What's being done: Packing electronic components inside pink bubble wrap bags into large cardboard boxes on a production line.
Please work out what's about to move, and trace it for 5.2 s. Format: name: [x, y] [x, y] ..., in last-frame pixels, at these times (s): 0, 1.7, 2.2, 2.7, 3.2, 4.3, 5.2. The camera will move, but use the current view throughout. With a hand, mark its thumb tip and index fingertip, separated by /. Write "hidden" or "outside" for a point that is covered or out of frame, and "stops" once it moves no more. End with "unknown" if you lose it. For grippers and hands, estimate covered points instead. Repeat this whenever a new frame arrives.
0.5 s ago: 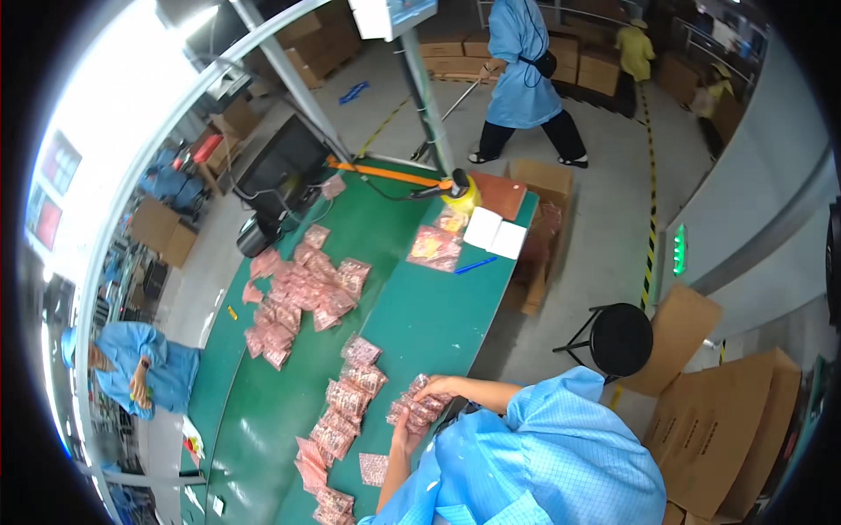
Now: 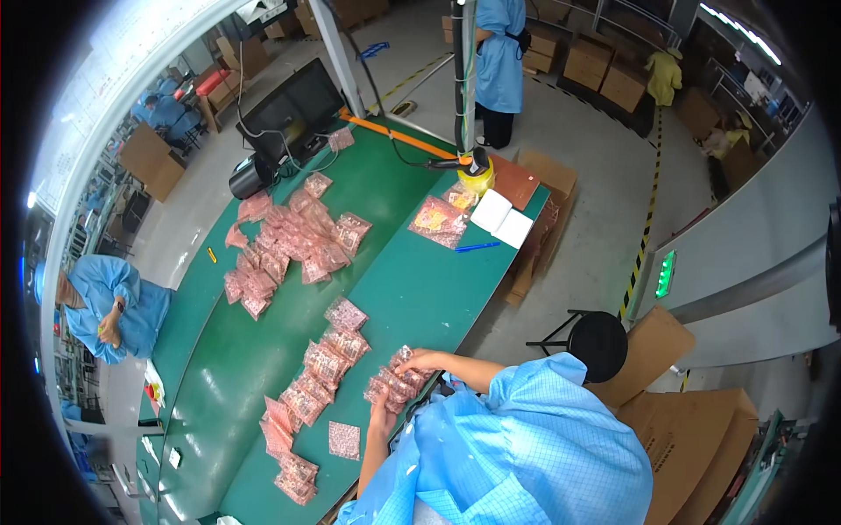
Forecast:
stack of components in pink bubble wrap bags: [398, 379] [379, 409] [376, 446] [413, 507] [405, 498] stops
left hand: [386, 389]/[390, 382] [369, 420]/[366, 411] [373, 456]/[374, 452] [412, 512]/[408, 517] [404, 507]/[394, 510] [454, 481]/[455, 479] [445, 468]/[445, 472]
right hand: [398, 372]/[395, 365] [373, 401]/[375, 398] [368, 440]/[368, 439] [405, 501]/[405, 499] [408, 496]/[411, 488] outside unknown

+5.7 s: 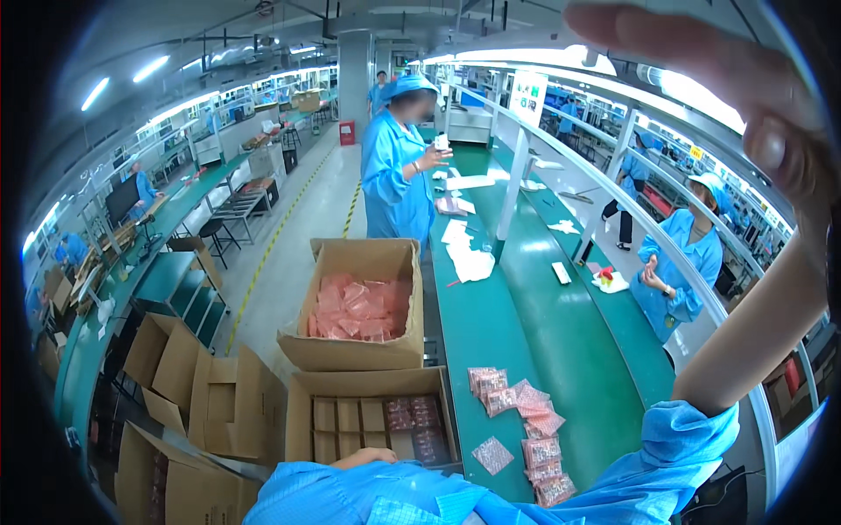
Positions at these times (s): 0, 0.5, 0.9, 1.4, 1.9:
left hand: [395, 434]/[391, 424] [382, 475]/[378, 462] [380, 469]/[374, 468] [465, 463]/[476, 450] [465, 478]/[481, 464]
right hand: [640, 217]/[583, 159] [534, 329]/[522, 295] [466, 507]/[489, 494] [518, 467]/[519, 465] [499, 401]/[493, 397]

